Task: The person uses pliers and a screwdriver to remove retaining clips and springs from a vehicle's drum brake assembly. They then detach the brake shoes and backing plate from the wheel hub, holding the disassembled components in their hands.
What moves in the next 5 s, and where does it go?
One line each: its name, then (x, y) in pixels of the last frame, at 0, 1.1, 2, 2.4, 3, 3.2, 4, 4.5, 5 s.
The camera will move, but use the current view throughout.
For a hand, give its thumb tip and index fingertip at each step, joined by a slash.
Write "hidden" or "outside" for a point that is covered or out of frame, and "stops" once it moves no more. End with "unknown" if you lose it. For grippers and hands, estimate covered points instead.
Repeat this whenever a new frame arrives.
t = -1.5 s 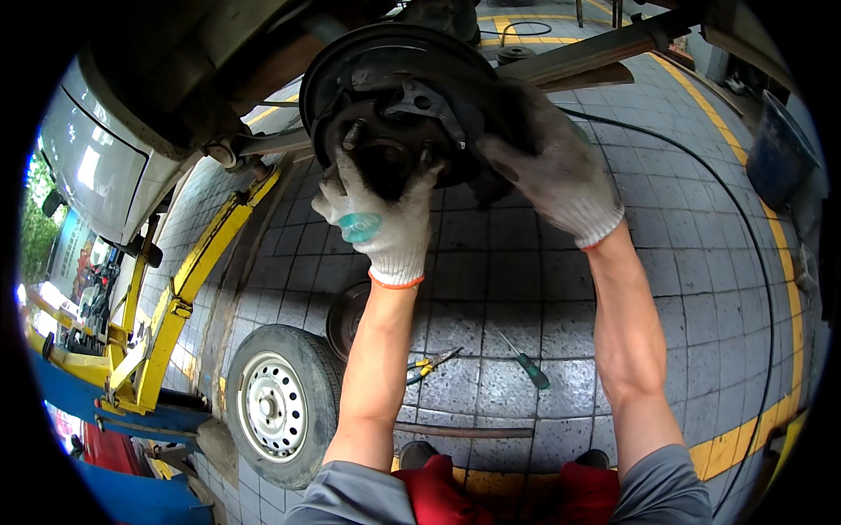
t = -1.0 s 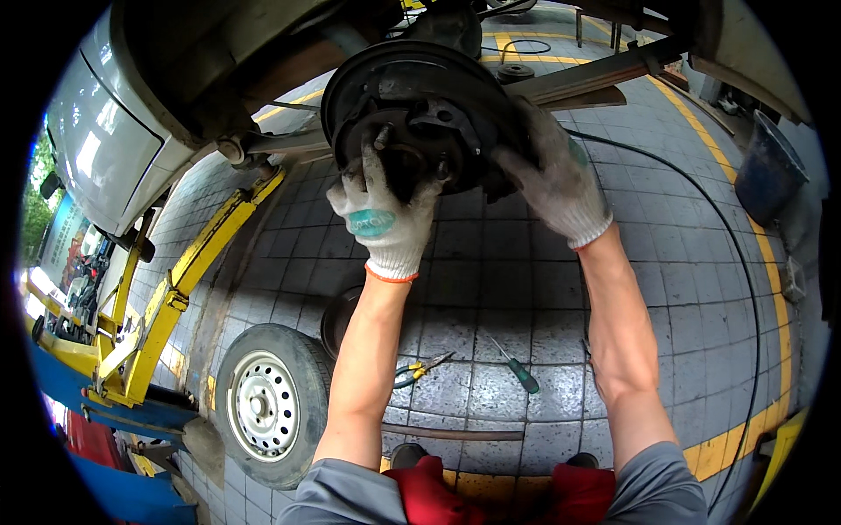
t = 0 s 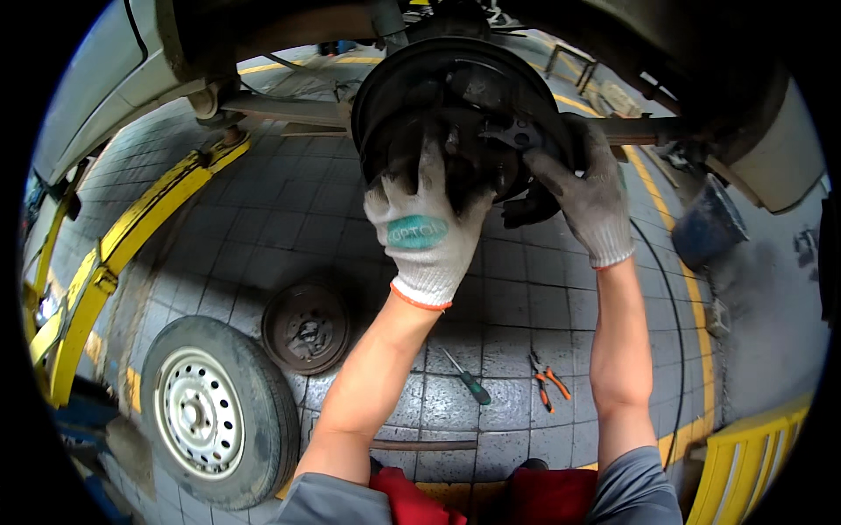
dark curved brake shoe with lever: (552, 147) (547, 153) (536, 139) (526, 140) (528, 142) (529, 142) (541, 152) (541, 152) (539, 141)
dark curved brake shoe: (384, 142) (384, 142) (384, 142) (358, 118) (373, 117) stops
left hand: (487, 189)/(427, 133) (479, 206)/(465, 153) (411, 231)/(384, 164) (343, 145)/(339, 107) (353, 136)/(339, 105) (350, 140)/(335, 106) (359, 129)/(333, 105) (368, 129)/(343, 105) (366, 137)/(340, 110)
right hand: (523, 160)/(554, 124) (545, 137)/(551, 126) (492, 160)/(534, 122) (492, 158)/(531, 114) (496, 156)/(533, 114) (495, 155)/(534, 116) (503, 187)/(545, 144) (468, 214)/(483, 201) (510, 151)/(549, 113)

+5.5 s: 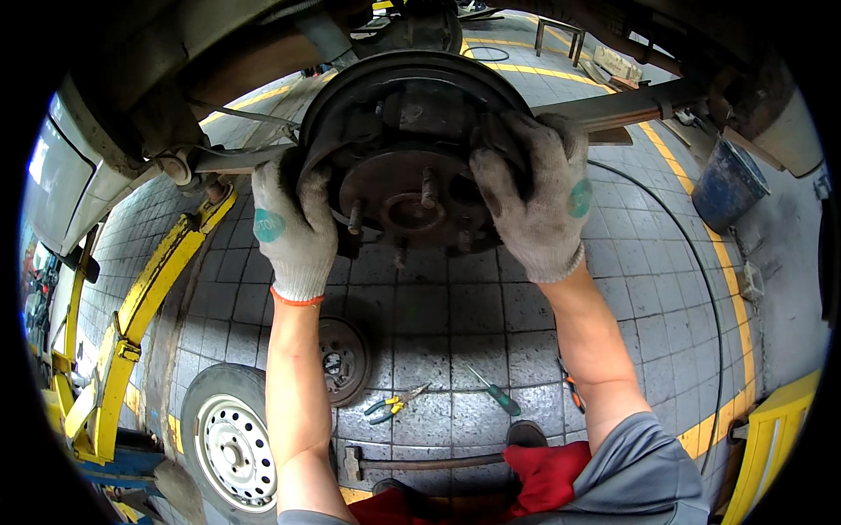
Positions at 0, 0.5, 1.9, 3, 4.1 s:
dark curved brake shoe with lever: (505, 147) (500, 150) (486, 145) (495, 161) (510, 178)
left hand: (313, 172)/(289, 149) (312, 175)/(289, 151) (323, 168)/(281, 146) (316, 168)/(274, 146) (345, 175)/(305, 152)
right hand: (477, 156)/(508, 112) (476, 149)/(494, 114) (472, 153)/(492, 112) (465, 228)/(477, 169) (456, 231)/(456, 200)

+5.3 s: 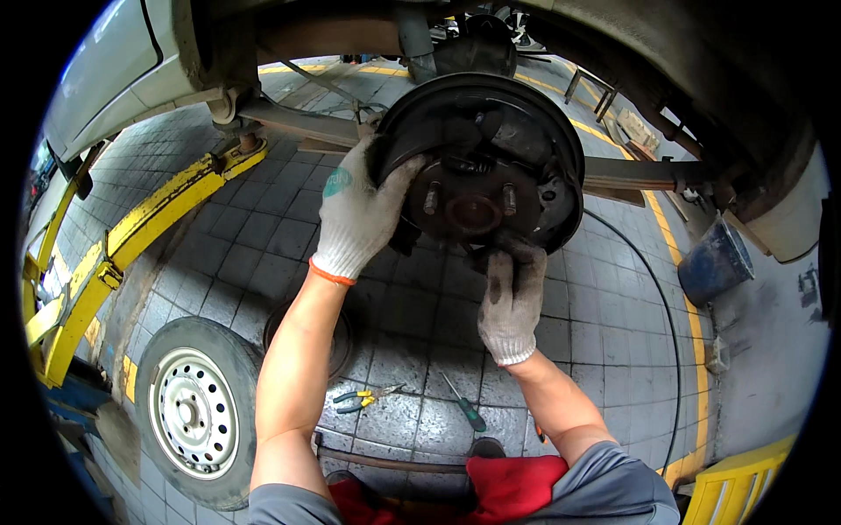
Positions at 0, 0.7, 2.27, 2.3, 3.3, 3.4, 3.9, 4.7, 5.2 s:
dark curved brake shoe with lever: (555, 203) (553, 204) (534, 204) (534, 204) (540, 172) (537, 172) (508, 188) (516, 197) (482, 226)
dark curved brake shoe: (405, 144) (402, 142) (402, 139) (401, 139) (408, 138) (404, 140) (395, 154) (402, 152) (383, 149)
rusty wheel hub with studs: (470, 210) (470, 210) (450, 209) (451, 210) (472, 210) stops
left hand: (420, 160)/(388, 138) (418, 149)/(404, 130) (397, 149)/(392, 134) (396, 149)/(391, 135) (429, 151)/(406, 114) (423, 152)/(397, 114) (402, 177)/(366, 139) (412, 186)/(365, 135) (356, 175)/(329, 126)
right hand: (499, 255)/(504, 240) (501, 248)/(513, 230) (467, 247)/(478, 221) (467, 248)/(478, 221) (525, 170)/(550, 149) (524, 169)/(551, 150) (507, 188)/(536, 154) (517, 201)/(541, 166) (483, 288)/(500, 259)

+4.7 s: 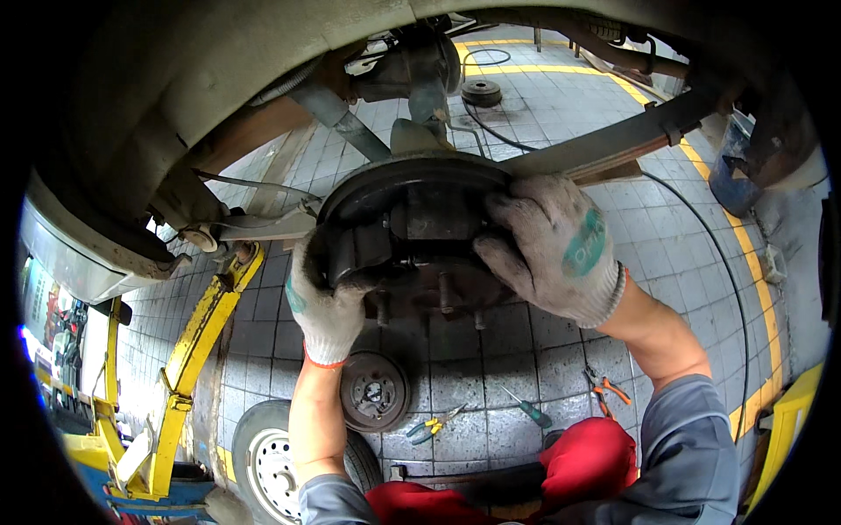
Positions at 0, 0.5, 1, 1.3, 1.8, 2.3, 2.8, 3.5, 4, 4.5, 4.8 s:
dark curved brake shoe with lever: (491, 230) (482, 249) (460, 234) (464, 228) (473, 227) (475, 235) (479, 228) (491, 227) (509, 209) stops
dark curved brake shoe: (352, 252) (338, 250) (364, 252) (364, 252) (364, 252) (364, 252) (364, 252) (364, 252) (364, 252) (364, 252) (336, 239)
rusty wheel hub with studs: (431, 289) (431, 289) (443, 293) (452, 294) (451, 290) (433, 288) stops
left hand: (378, 273)/(323, 232) (331, 275)/(287, 243) (455, 314)/(406, 254) (465, 296)/(421, 239) (455, 307)/(443, 248) (461, 257)/(470, 182) (473, 241)/(489, 161) (428, 209)/(473, 153) (477, 235)/(508, 178) (336, 235)/(311, 195) (345, 249)/(307, 224)
right hand: (484, 249)/(495, 202) (496, 318)/(504, 284) (473, 304)/(462, 290) (478, 292)/(479, 280) (488, 295)/(485, 285) (483, 295)/(496, 284) (477, 299)/(469, 294) (506, 279)/(516, 278) (514, 281)/(529, 253) (496, 292)/(507, 267) (494, 291)/(489, 273)

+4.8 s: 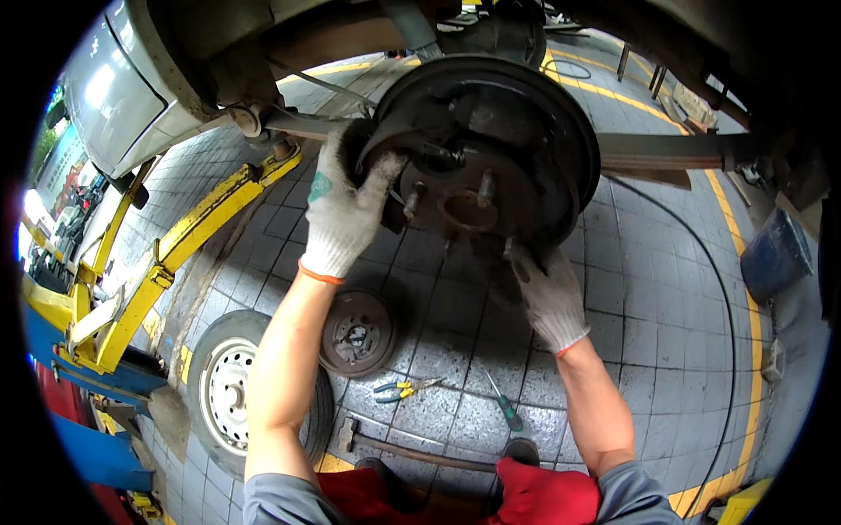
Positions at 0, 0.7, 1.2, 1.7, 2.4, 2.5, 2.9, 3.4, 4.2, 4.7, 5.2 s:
dark curved brake shoe with lever: (555, 190) (587, 201) (568, 184) (566, 182) (563, 179) (566, 182) (562, 181) (568, 171) (565, 168) (557, 164) hidden
dark curved brake shoe: (386, 139) (407, 145) (408, 150) (406, 152) (411, 145) (414, 144) (411, 142) (403, 138) (402, 141) (408, 141) (412, 142)
left hand: (391, 155)/(361, 124) (409, 163)/(376, 133) (396, 169)/(370, 135) (404, 171)/(371, 139) (405, 166)/(376, 130) (411, 167)/(375, 130) (403, 166)/(374, 124) (393, 159)/(365, 124) (398, 155)/(367, 118) (420, 165)/(375, 121) (429, 167)/(382, 119)
right hand: (517, 258)/(517, 240) (537, 263)/(534, 266) (567, 240)/(603, 194) (512, 143)/(506, 109) (498, 222)/(508, 202) (505, 223)/(515, 209) (536, 221)/(558, 194) (542, 168)/(562, 136) (539, 176)/(564, 133) (529, 170)/(543, 111) (490, 140)/(469, 97)

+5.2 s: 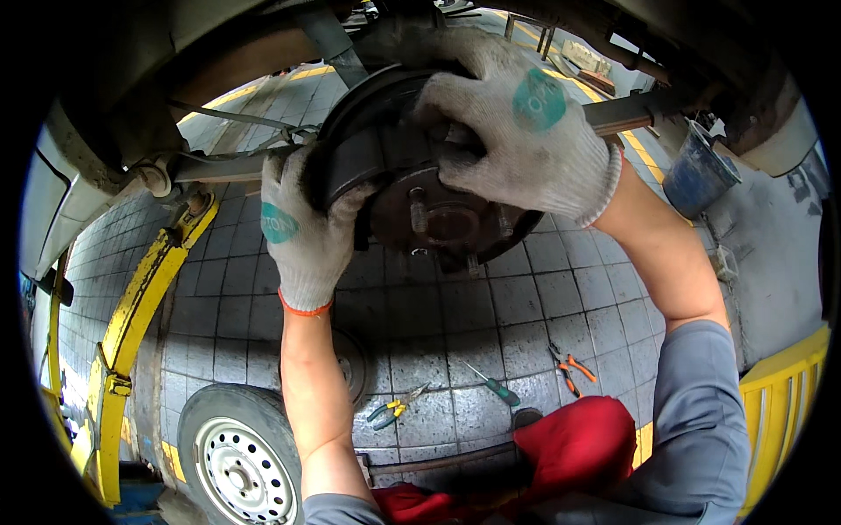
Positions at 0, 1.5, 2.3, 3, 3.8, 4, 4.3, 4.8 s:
dark curved brake shoe with lever: hidden (498, 135) (497, 112) (495, 94) hidden hidden hidden hidden
dark curved brake shoe: (357, 163) (359, 152) (344, 264) (342, 264) (364, 140) (359, 155) (368, 163) (380, 179)
left hand: (378, 185)/(313, 143) (384, 171)/(334, 142) (379, 152)/(347, 148) (340, 182)/(337, 179) (394, 154)/(350, 127) (391, 172)/(342, 137) (391, 188)/(329, 143) (406, 210)/(350, 150)
right hand: (448, 146)/(424, 104) (458, 154)/(435, 105) (455, 148)/(427, 86) (482, 108)/(467, 50) (452, 109)/(447, 93) (443, 112)/(438, 93) (436, 122)/(441, 106) (446, 142)/(439, 116)

